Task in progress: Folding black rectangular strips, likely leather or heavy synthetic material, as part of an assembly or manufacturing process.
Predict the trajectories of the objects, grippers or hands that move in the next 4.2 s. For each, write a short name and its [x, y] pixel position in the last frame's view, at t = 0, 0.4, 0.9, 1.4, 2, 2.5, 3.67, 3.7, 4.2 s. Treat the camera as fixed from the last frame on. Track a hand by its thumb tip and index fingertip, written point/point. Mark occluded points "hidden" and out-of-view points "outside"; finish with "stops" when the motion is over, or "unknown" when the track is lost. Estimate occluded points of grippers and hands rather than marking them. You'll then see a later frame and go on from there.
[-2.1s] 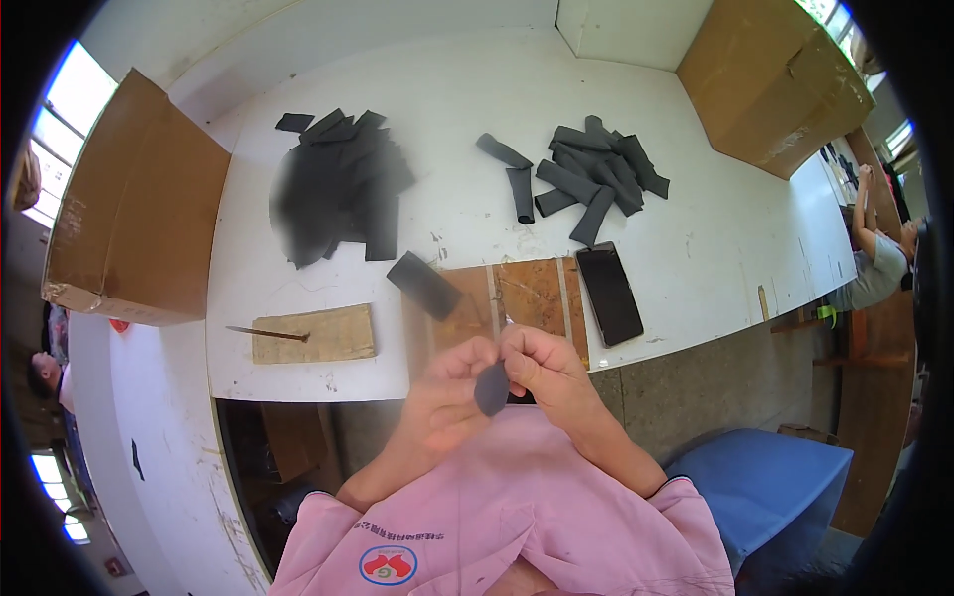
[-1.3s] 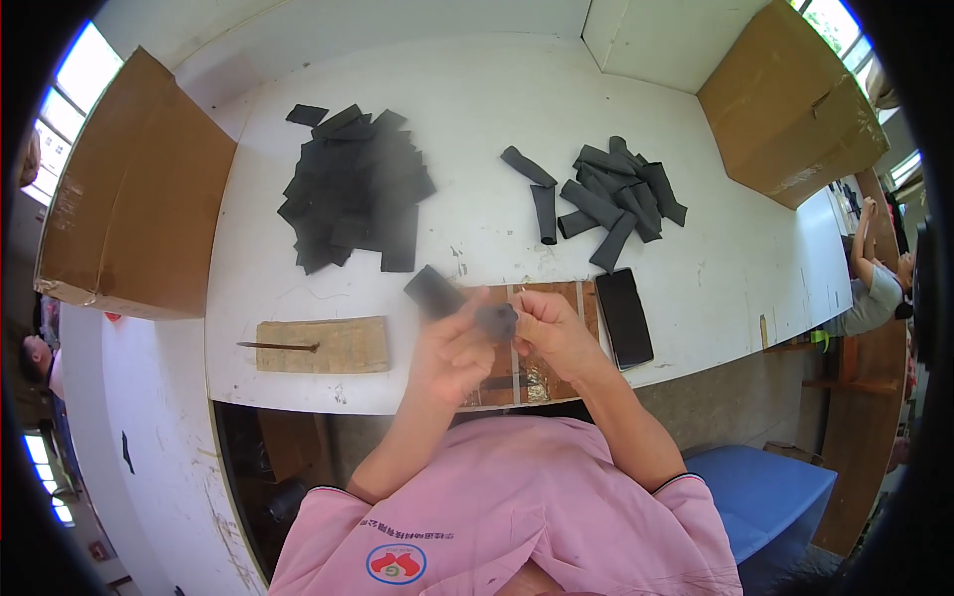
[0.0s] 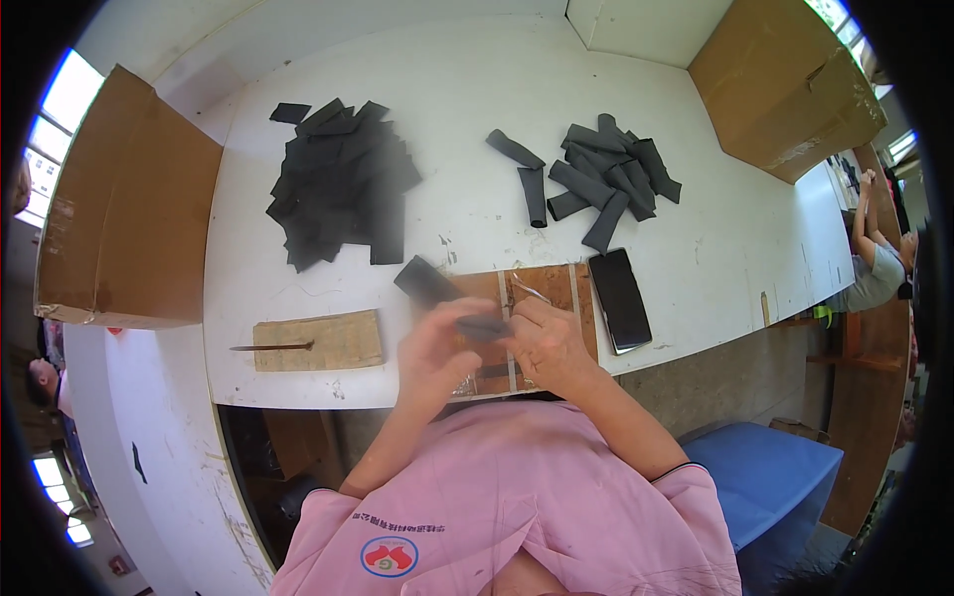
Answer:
black fabric sleeve: [483, 326] [497, 326] [506, 325] [507, 327] [475, 333] [597, 168] [579, 177] stops
black fabric sleeve: [428, 285] [428, 285] [428, 285] [428, 285] [428, 285] [440, 293] [553, 373] [554, 374] [572, 353]
left hand: [478, 344]/[481, 329] [514, 343]/[516, 324] [528, 339]/[524, 309] [517, 332]/[511, 323] [443, 329]/[454, 320] [412, 270]/[396, 256] [511, 415]/[514, 407] [514, 414]/[517, 406] [514, 368]/[518, 356]
right hand: [497, 345]/[518, 340] [501, 339]/[499, 328] [502, 345]/[496, 332] [497, 347]/[506, 339] [496, 349]/[512, 343] [554, 237]/[547, 251] [531, 392]/[524, 364] [532, 393]/[527, 365] [553, 352]/[564, 336]

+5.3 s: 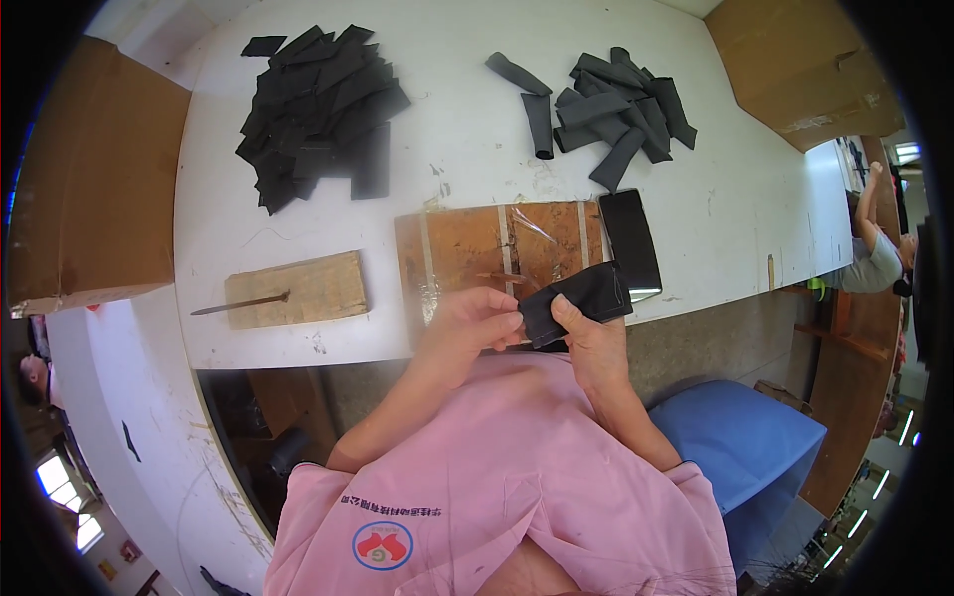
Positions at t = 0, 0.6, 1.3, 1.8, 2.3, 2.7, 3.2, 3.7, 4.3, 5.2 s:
black fabric sleeve: [575, 301] [572, 302] [573, 300] [574, 300] [566, 298] [550, 299] [522, 283] [515, 309] [518, 303] [501, 298]
left hand: [518, 317]/[517, 311] [517, 321]/[518, 317] [523, 322]/[524, 308] [521, 326]/[522, 313] [518, 320]/[523, 309] [519, 331]/[517, 326] [508, 307]/[508, 298] [518, 315]/[519, 298] [500, 305]/[503, 294] [482, 318]/[489, 305]
right hand: [558, 300]/[567, 288] [559, 301]/[563, 288] [556, 298]/[553, 296] [555, 299]/[557, 292] [540, 313]/[553, 299] [541, 304]/[546, 282] [528, 312]/[531, 299] [529, 314]/[532, 310] [531, 310]/[526, 320] [515, 321]/[522, 315]

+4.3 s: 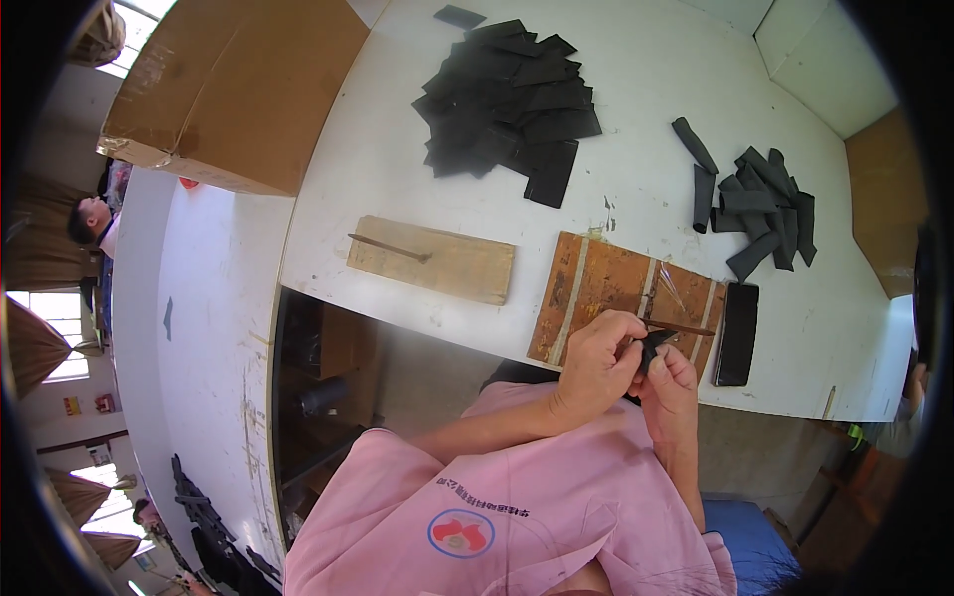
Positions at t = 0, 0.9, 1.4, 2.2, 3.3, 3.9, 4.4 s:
black fabric sleeve: [653, 349] [629, 340] [620, 393] [627, 334] [625, 319] [629, 329] [684, 338]
left hand: [631, 345]/[638, 337] [622, 350]/[636, 342] [645, 388]/[687, 349] [648, 328]/[676, 292] [664, 320]/[678, 305] [678, 344]/[686, 337] [691, 344]/[703, 334]
right hand: [659, 359]/[649, 366] [647, 363]/[656, 360] [685, 377]/[684, 385] [680, 317]/[675, 332] [645, 337]/[660, 334] [643, 339]/[646, 321] [659, 347]/[671, 332]

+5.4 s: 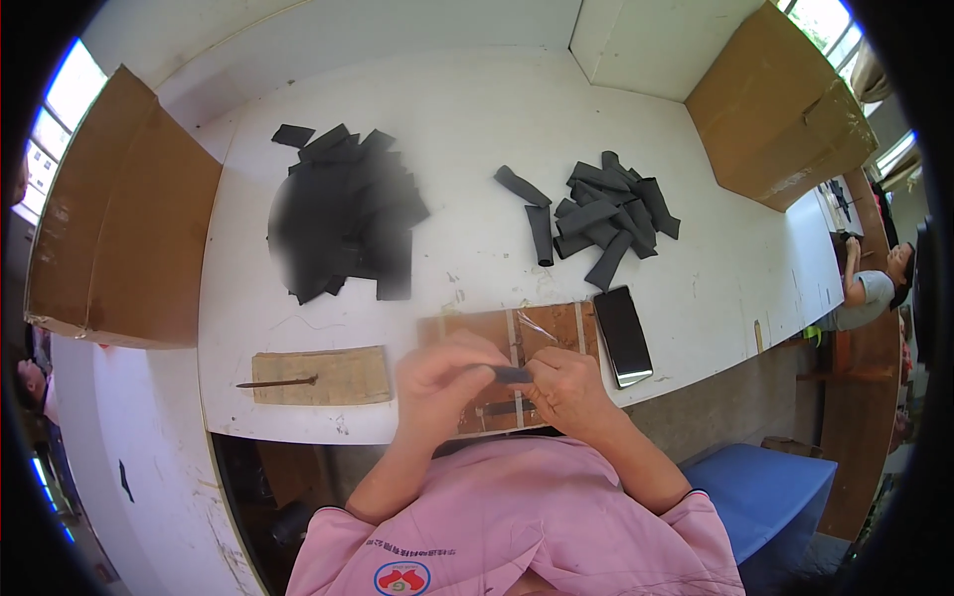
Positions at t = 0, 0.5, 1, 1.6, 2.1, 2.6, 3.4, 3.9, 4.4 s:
black fabric sleeve: [507, 374] [586, 162] [550, 189] stops
black fabric sleeve: hidden hidden [349, 247] [416, 268] [391, 270] [518, 447] [566, 428] [564, 423] [557, 421]
left hand: [494, 374]/[498, 363] [407, 283]/[398, 266] [374, 271]/[375, 267] [382, 293]/[381, 293] [361, 294]/[364, 295] [484, 456]/[487, 449] [536, 399]/[544, 403] [542, 417]/[540, 410] [529, 420]/[535, 414]
right hand: [515, 387]/[535, 382] [581, 229]/[574, 245] [534, 362]/[542, 362] [528, 362]/[539, 367] [524, 360]/[536, 367] [561, 363]/[555, 367] [568, 415]/[562, 419] [568, 410]/[564, 418] [564, 409]/[566, 417]

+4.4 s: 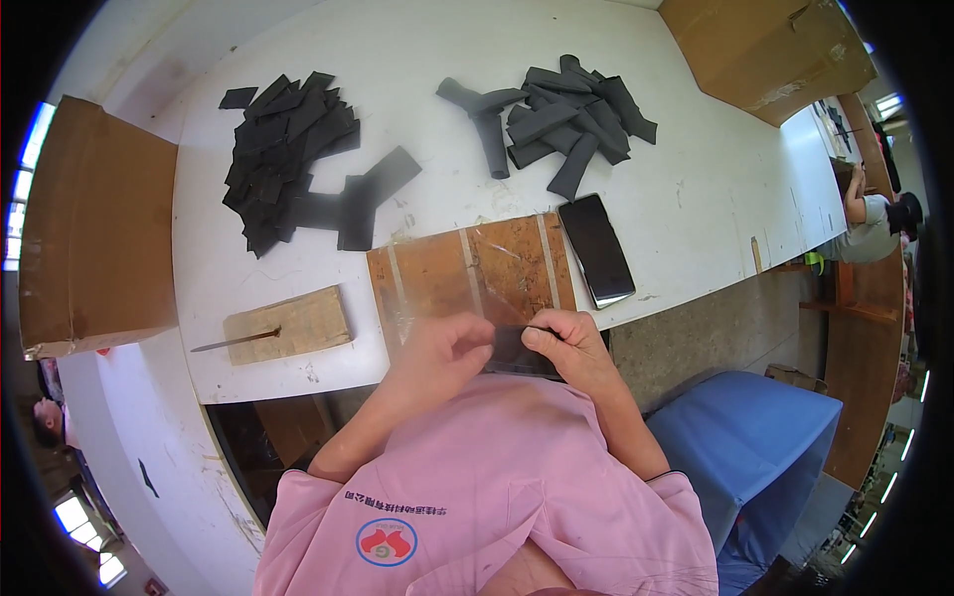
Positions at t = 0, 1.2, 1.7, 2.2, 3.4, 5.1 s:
black fabric sleeve: [519, 350] [511, 357] [538, 315] [551, 313] [544, 300] [428, 308]
left hand: [485, 350]/[492, 344] [467, 326]/[459, 322] [473, 316]/[462, 317] [494, 316]/[487, 317] [485, 312]/[481, 296] [419, 294]/[446, 264]
right hand: [525, 335]/[530, 345] [490, 342]/[491, 336] [512, 309]/[530, 293] [496, 327]/[506, 325] [515, 310]/[510, 325] [472, 278]/[475, 296]

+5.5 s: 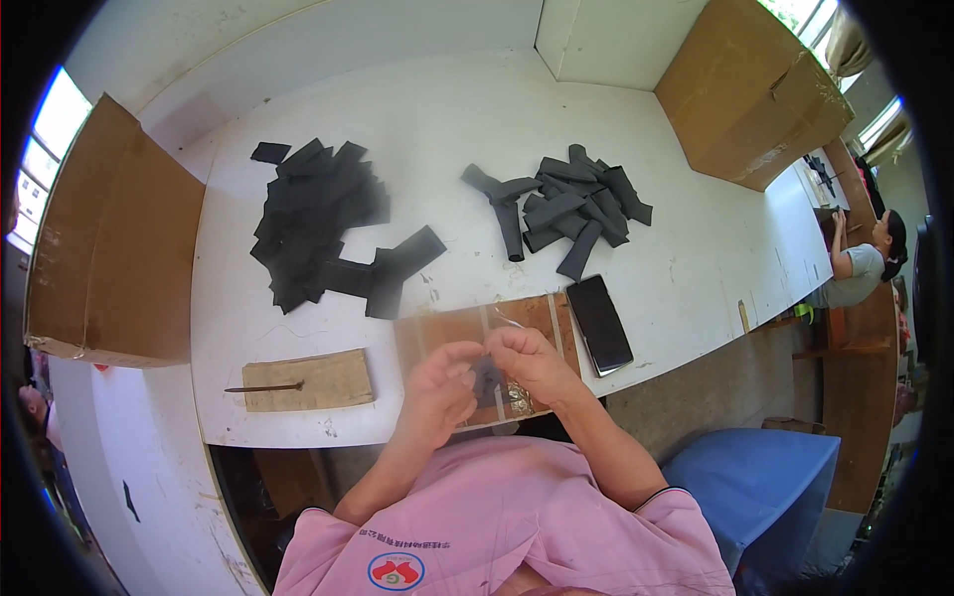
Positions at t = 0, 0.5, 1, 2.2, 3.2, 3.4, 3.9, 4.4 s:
black fabric sleeve: [486, 377] [486, 366] [475, 360] [491, 358] [636, 146] [588, 172] stops
left hand: [472, 374]/[474, 346] [476, 370]/[475, 352] [470, 366]/[476, 354] [503, 367]/[500, 358] [605, 558]/[582, 568] [567, 573]/[537, 563] [400, 262]/[395, 254] [410, 269]/[405, 265]
right hand: [488, 349]/[494, 363] [501, 373]/[511, 352] [487, 378]/[498, 368] [483, 376]/[485, 369] [555, 230]/[548, 248] [517, 308]/[516, 322] [504, 344]/[512, 348] [506, 343]/[514, 347]

